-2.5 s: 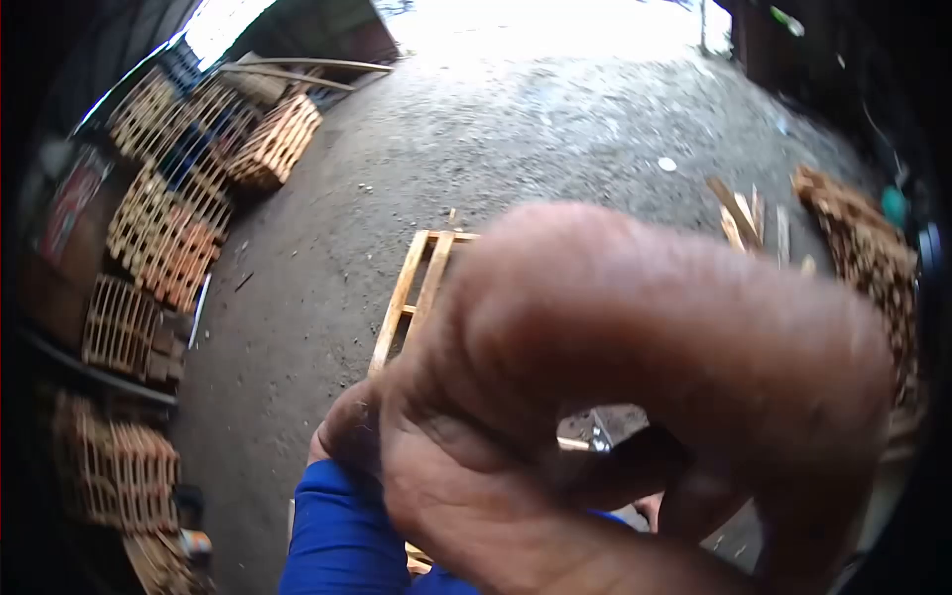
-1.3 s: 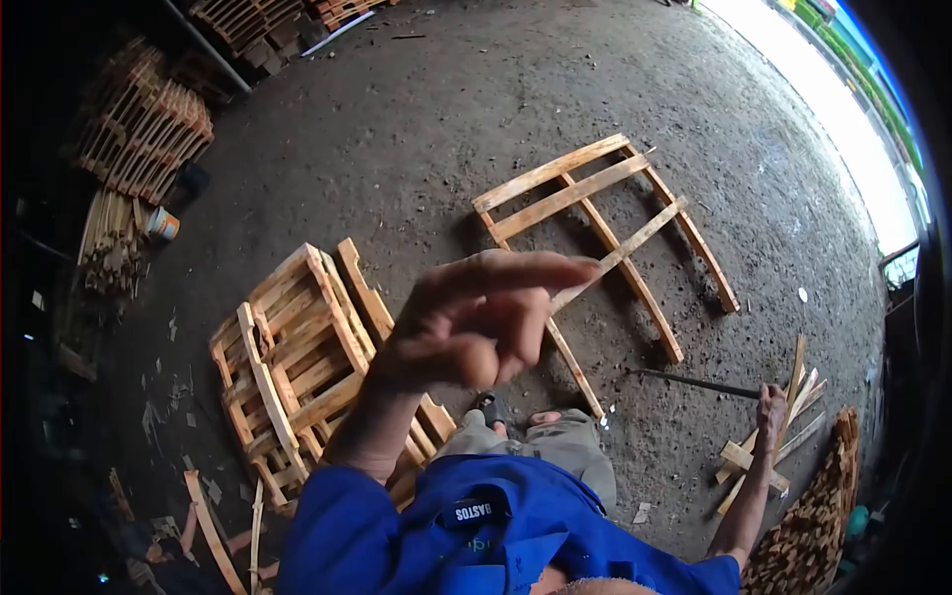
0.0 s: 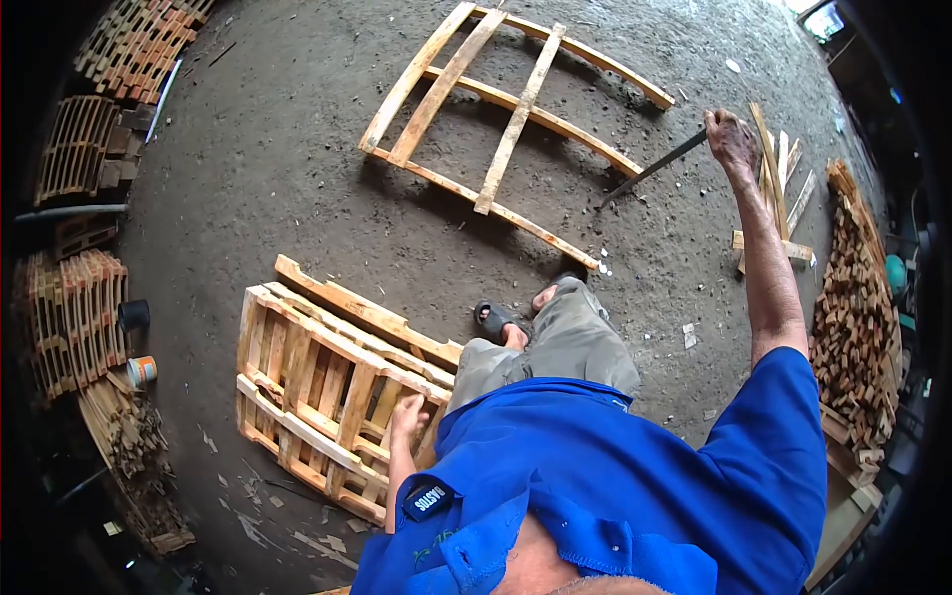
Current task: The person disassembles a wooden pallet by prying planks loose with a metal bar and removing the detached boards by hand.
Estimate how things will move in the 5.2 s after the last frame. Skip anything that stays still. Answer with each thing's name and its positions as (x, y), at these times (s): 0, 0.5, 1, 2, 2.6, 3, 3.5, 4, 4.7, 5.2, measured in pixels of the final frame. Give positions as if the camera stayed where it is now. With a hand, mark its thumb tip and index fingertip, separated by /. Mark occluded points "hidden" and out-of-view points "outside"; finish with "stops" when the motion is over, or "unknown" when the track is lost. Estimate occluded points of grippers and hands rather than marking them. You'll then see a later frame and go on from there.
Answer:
long dark metal pry bar: (672, 155) (678, 147) (666, 106) (639, 148) (676, 145) (665, 179) (659, 172) (653, 165) (566, 0) outside
narrow pale weathered plank: (524, 110) (524, 110) (524, 110) (524, 110) (530, 106) (516, 88) (472, 90) stops
left hand: (421, 395)/(421, 397) (426, 372)/(427, 376) (393, 294)/(393, 301) (350, 126)/(350, 139) (509, 127)/(495, 135) (495, 104)/(487, 121) (455, 101)/(442, 114) (473, 82)/(460, 88) (459, 44)/(453, 55) (406, 75)/(406, 90)
right hand: (706, 111)/(715, 122) (723, 105)/(735, 119) (699, 60)/(713, 74) (683, 158)/(698, 158) (656, 148)/(674, 155) (655, 174)/(672, 185) (655, 179)/(669, 189) (676, 166)/(692, 185) (584, 6)/(597, 19) outside

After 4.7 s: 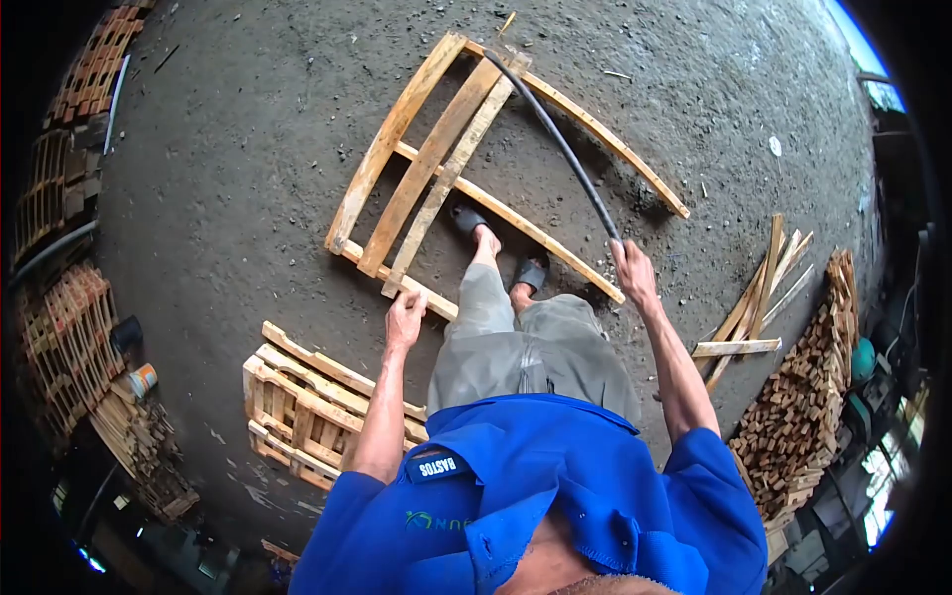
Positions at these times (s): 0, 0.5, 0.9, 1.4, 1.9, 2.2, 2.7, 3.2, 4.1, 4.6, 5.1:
long dark metal pry bar: (595, 201) (564, 129) (586, 101) (615, 122) (635, 132) (637, 118) (634, 136) (631, 152) (613, 145) (652, 143) (605, 161)
left hand: (425, 295)/(419, 293) (366, 310)/(368, 315) (382, 272)/(385, 277) (417, 258)/(416, 261) (632, 142)/(618, 140) (605, 120)/(592, 123) (618, 134)/(606, 137) (635, 183)/(624, 186) (629, 177)/(617, 181) (611, 162)/(599, 166) (621, 152)/(608, 152)
right hand: (614, 242)/(623, 258) (578, 150)/(600, 169) (589, 105)/(615, 121) (629, 134)/(644, 145) (643, 141)/(655, 156) (646, 125)/(658, 139) (643, 145)/(656, 156) (638, 160)/(649, 167) (639, 163)/(643, 167) (682, 160)/(695, 171) (627, 172)/(642, 178)

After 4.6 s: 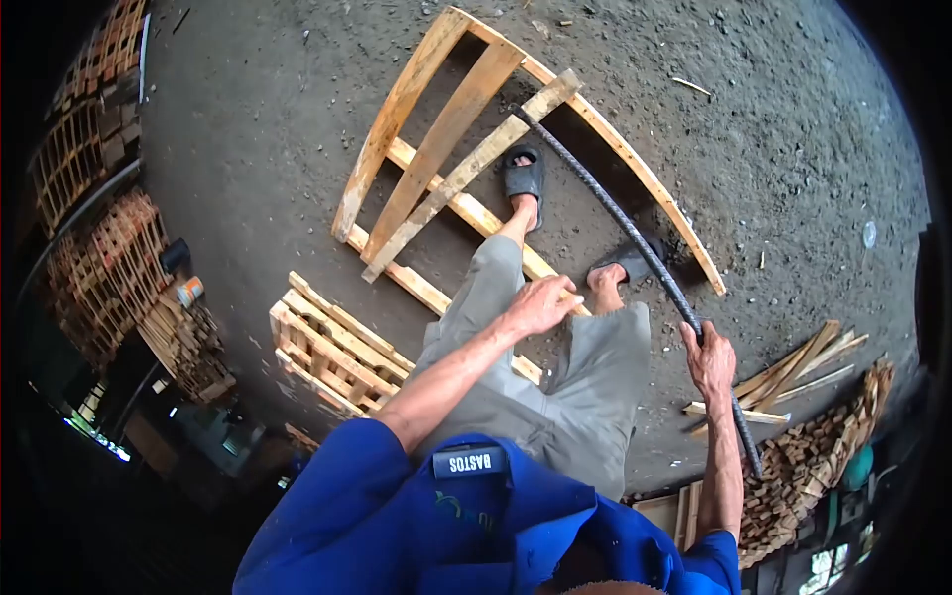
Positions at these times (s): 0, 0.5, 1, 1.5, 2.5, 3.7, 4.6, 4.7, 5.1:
long dark metal pry bar: (663, 275) (574, 292) (525, 302) (536, 284) (559, 236) (615, 282) (573, 317) (582, 309) (579, 237)
wide brown wooden plank: (427, 161) (427, 161) (427, 161) (427, 161) (427, 161) (438, 137) (383, 191) stops
left hand: (579, 299)/(569, 290) (511, 393)/(510, 369) (479, 358)/(481, 346) (426, 331)/(426, 324) (519, 282)/(516, 275) (435, 107)/(432, 102) (353, 296)/(357, 296) (348, 285)/(353, 284) (377, 187)/(380, 180)
right hand: (686, 327)/(700, 342) (593, 322)/(618, 327) (529, 320)/(560, 323) (546, 315)/(566, 320) (593, 246)/(596, 239) (619, 380)/(629, 403) (534, 264)/(544, 277) (530, 248)/(543, 258) (557, 242)/(602, 252)

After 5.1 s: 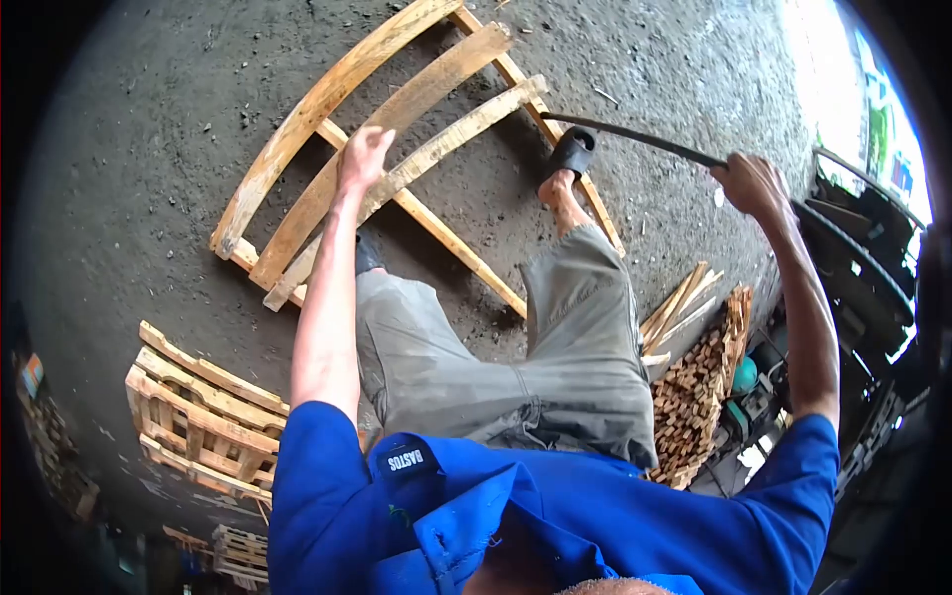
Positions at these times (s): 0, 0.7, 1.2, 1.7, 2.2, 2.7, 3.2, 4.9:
long dark metal pry bar: (729, 168) (701, 157) (726, 125) (715, 107) (684, 110) (659, 100) (670, 77) (707, 143)
wide brown wooden plank: (375, 131) (394, 126) (365, 179) (201, 507) (189, 490) (232, 521) (319, 487) (290, 535)
left hand: (392, 133)/(377, 131) (531, 19)/(491, 33) (538, 13)/(469, 69) outside/(193, 588) (158, 576)/(175, 573) outside (369, 586)/(385, 575) outside
right hand: (718, 170)/(735, 177) (745, 177)/(757, 183) (738, 127)/(753, 124) (706, 112)/(718, 93) (673, 120)/(696, 97) (625, 120)/(648, 91) (646, 101)/(672, 68) (692, 155)/(708, 130)

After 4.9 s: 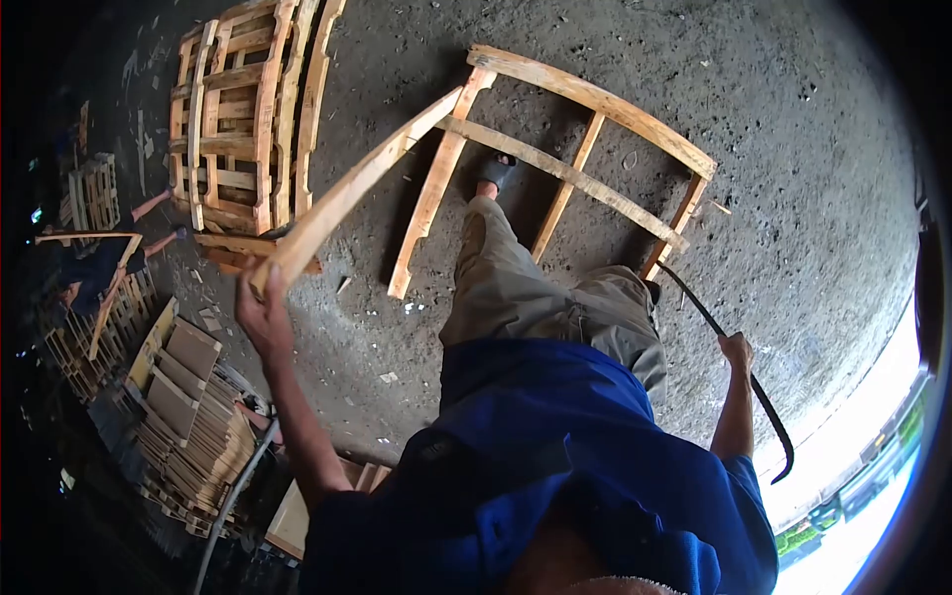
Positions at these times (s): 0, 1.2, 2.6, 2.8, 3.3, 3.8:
long dark metal pry bar: (727, 342) hidden (424, 34) (341, 50) (274, 23) (348, 11)
wide brown wooden plank: (353, 184) hidden (267, 81) (243, 74) (196, 146) (260, 181)

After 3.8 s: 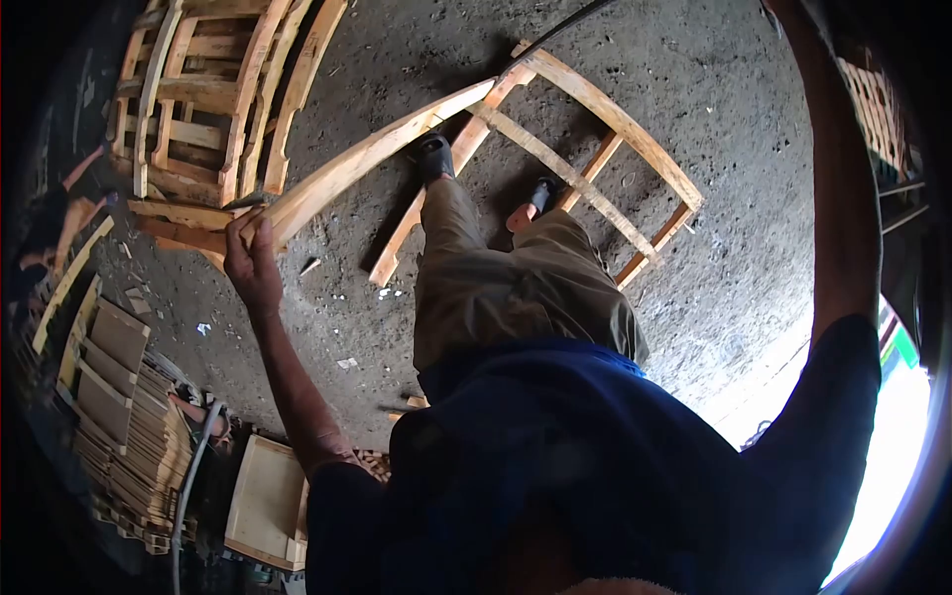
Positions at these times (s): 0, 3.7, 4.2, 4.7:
long dark metal pry bar: (589, 9) hidden hidden (675, 51)
wide brown wooden plank: (360, 159) hidden hidden (412, 29)

